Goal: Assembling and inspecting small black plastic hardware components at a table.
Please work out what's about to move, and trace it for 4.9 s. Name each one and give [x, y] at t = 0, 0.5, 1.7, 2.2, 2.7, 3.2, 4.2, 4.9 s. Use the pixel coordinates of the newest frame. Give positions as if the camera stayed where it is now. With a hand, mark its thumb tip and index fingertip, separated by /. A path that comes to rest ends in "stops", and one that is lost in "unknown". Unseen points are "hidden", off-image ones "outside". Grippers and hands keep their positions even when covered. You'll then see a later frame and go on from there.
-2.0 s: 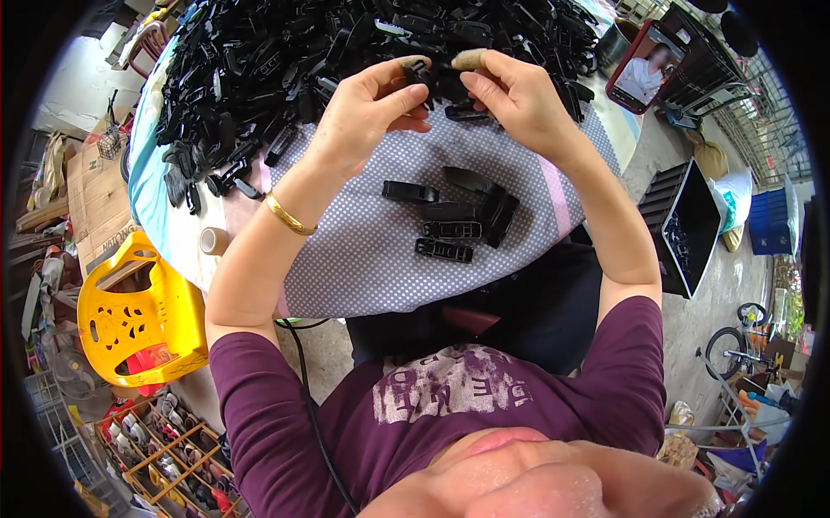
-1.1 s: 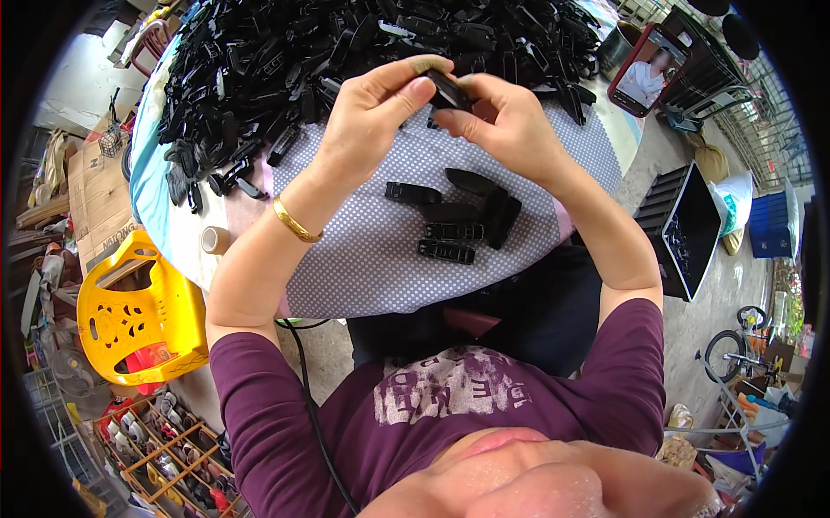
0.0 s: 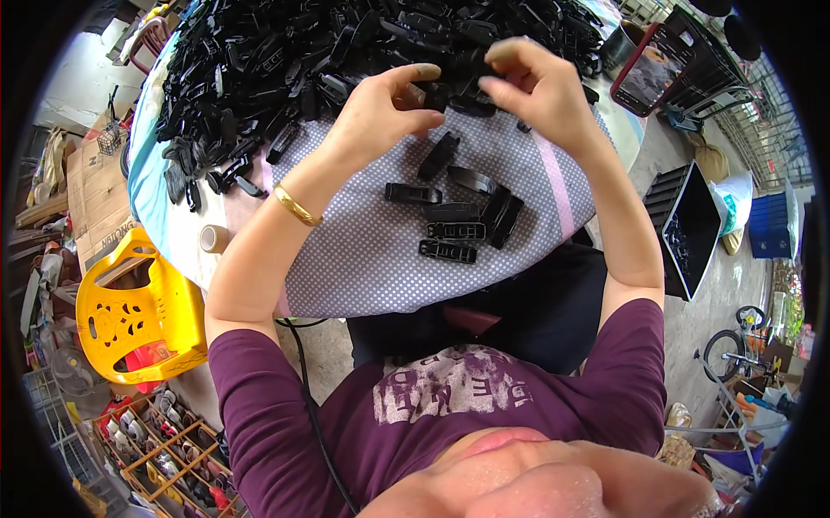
black plastic clip: [434, 95] [452, 81] [455, 179] [459, 215] stops
black plastic clip: hidden hidden [483, 101] [467, 96] [446, 89] [450, 85] [486, 172] [486, 172]
left hand: [436, 122]/[432, 81] [441, 96]/[439, 73] [458, 189]/[475, 156] [363, 94]/[377, 67] [430, 89]/[426, 68] [425, 81]/[435, 54] [386, 115]/[397, 98] [411, 85]/[426, 77]
right hand: [490, 88]/[489, 58] [463, 98]/[461, 64] [478, 118]/[471, 89] [488, 98]/[469, 80] [458, 91]/[443, 75] [449, 100]/[455, 78] [477, 103]/[466, 90] [455, 112]/[435, 77]

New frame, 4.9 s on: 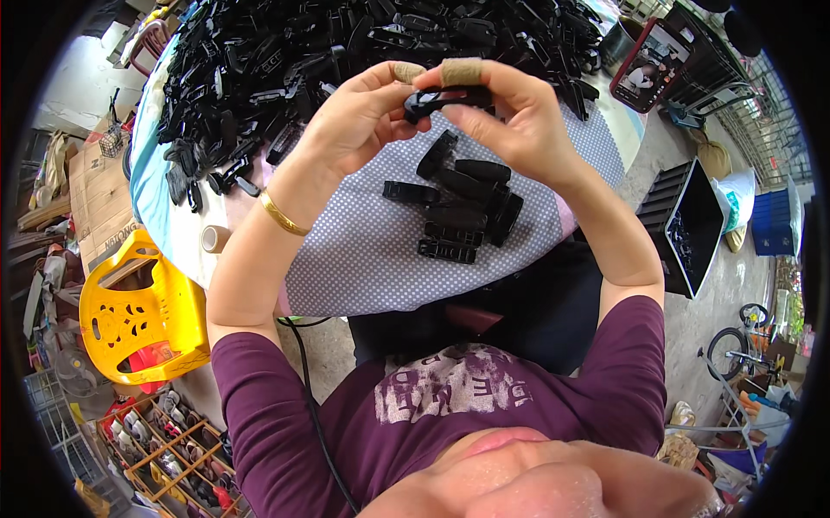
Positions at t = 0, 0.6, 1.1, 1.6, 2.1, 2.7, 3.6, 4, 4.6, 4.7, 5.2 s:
black plastic clip: [447, 98] [447, 73] [449, 89] [445, 134] [474, 178] stops
black plastic clip: hidden hidden hidden hidden [486, 105] [427, 110] [439, 81] [444, 85] [452, 101] [449, 102] [459, 219]
left hand: [410, 83]/[424, 75] [428, 88]/[434, 64] [442, 87]/[442, 63] [439, 118]/[456, 92] [338, 107]/[348, 81] [435, 126]/[423, 93] [435, 87]/[417, 71] [419, 79]/[420, 56] [434, 92]/[450, 67] [440, 101]/[455, 75] [432, 113]/[429, 96]
right hand: [453, 110]/[433, 76] [464, 93]/[459, 60] [444, 108]/[450, 76] [463, 130]/[458, 104] [501, 114]/[484, 90] [444, 112]/[438, 87] [450, 112]/[446, 72] [446, 112]/[450, 73] [446, 130]/[452, 102] [456, 138]/[451, 106] [497, 114]/[493, 95]

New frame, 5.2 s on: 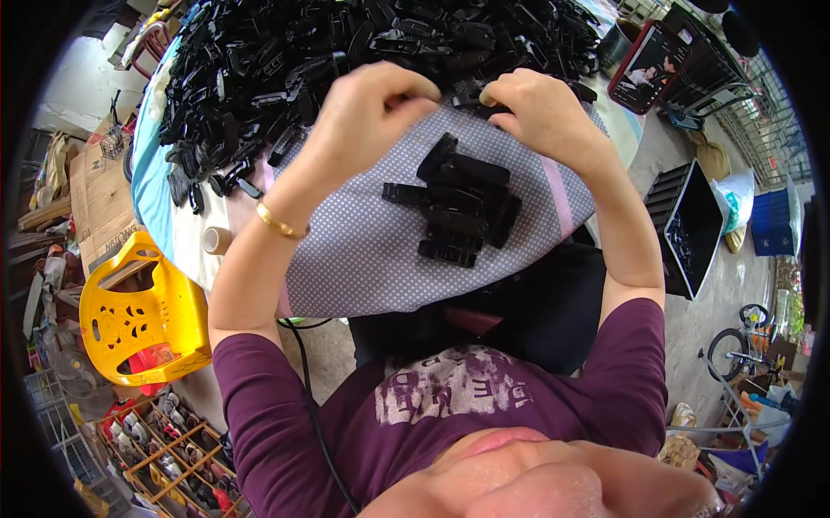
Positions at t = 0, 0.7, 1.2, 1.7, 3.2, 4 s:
black plastic clip: hidden [427, 85] [427, 82] [437, 82] [486, 162] [486, 162]
left hand: [430, 116]/[426, 100] [412, 85]/[419, 78] [417, 84]/[424, 74] [431, 89]/[439, 67] [425, 82]/[426, 57] [421, 84]/[414, 43]
right hand: [494, 116]/[489, 98] [495, 73]/[487, 38] [467, 73]/[461, 52] [443, 108]/[449, 83] [488, 59]/[479, 52] [448, 96]/[440, 64]

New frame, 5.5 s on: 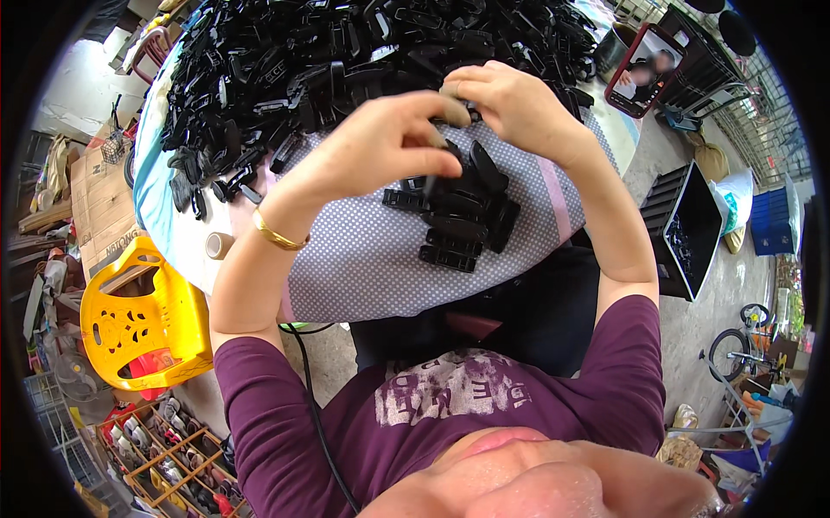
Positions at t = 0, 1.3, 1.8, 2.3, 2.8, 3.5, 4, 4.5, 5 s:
black plastic clip: hidden [439, 83] [445, 89] [443, 94] [405, 236] stops
black plastic clip: hidden hidden hidden hidden [461, 115] [440, 77] [435, 77] [441, 86] [429, 97]
left hand: [449, 158]/[454, 121] [429, 98]/[439, 63] [421, 87]/[429, 46] [424, 82]/[440, 66] [374, 78]/[359, 55] [412, 76]/[430, 66] [426, 96]/[429, 60] [417, 80]/[430, 51] [411, 83]/[425, 64]
right hand: [471, 109]/[451, 88] [445, 108]/[446, 73] [430, 118]/[437, 77] [429, 126]/[442, 96] [458, 124]/[449, 100] [455, 94]/[445, 58] [445, 102]/[441, 65] [433, 122]/[433, 91] [438, 125]/[426, 88]

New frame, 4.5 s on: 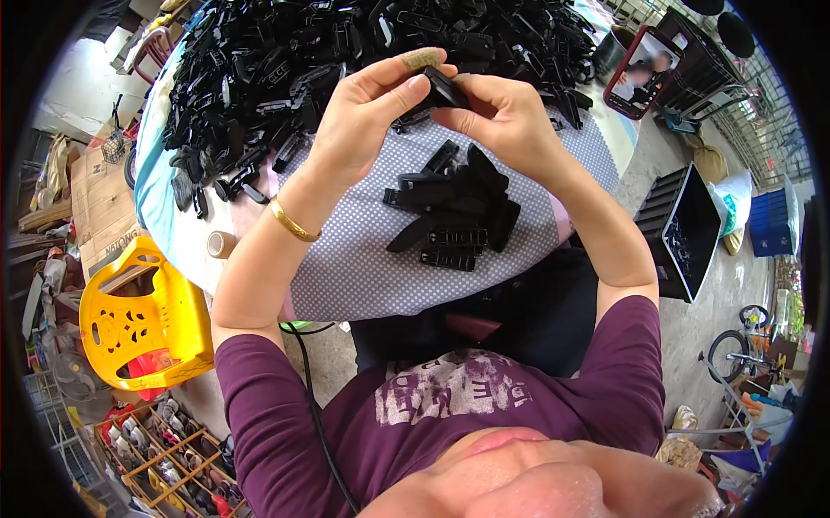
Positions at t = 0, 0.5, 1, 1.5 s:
black plastic clip: [445, 88] [433, 98] [487, 153] [487, 153]
black plastic clip half: hidden hidden [416, 106] [440, 55]
left hand: [422, 81]/[435, 53] [416, 84]/[430, 66] [329, 148]/[354, 135] [379, 101]/[360, 89]
right hand: [436, 122]/[437, 93] [441, 126]/[430, 90] [426, 113]/[414, 96] [427, 63]/[422, 45]

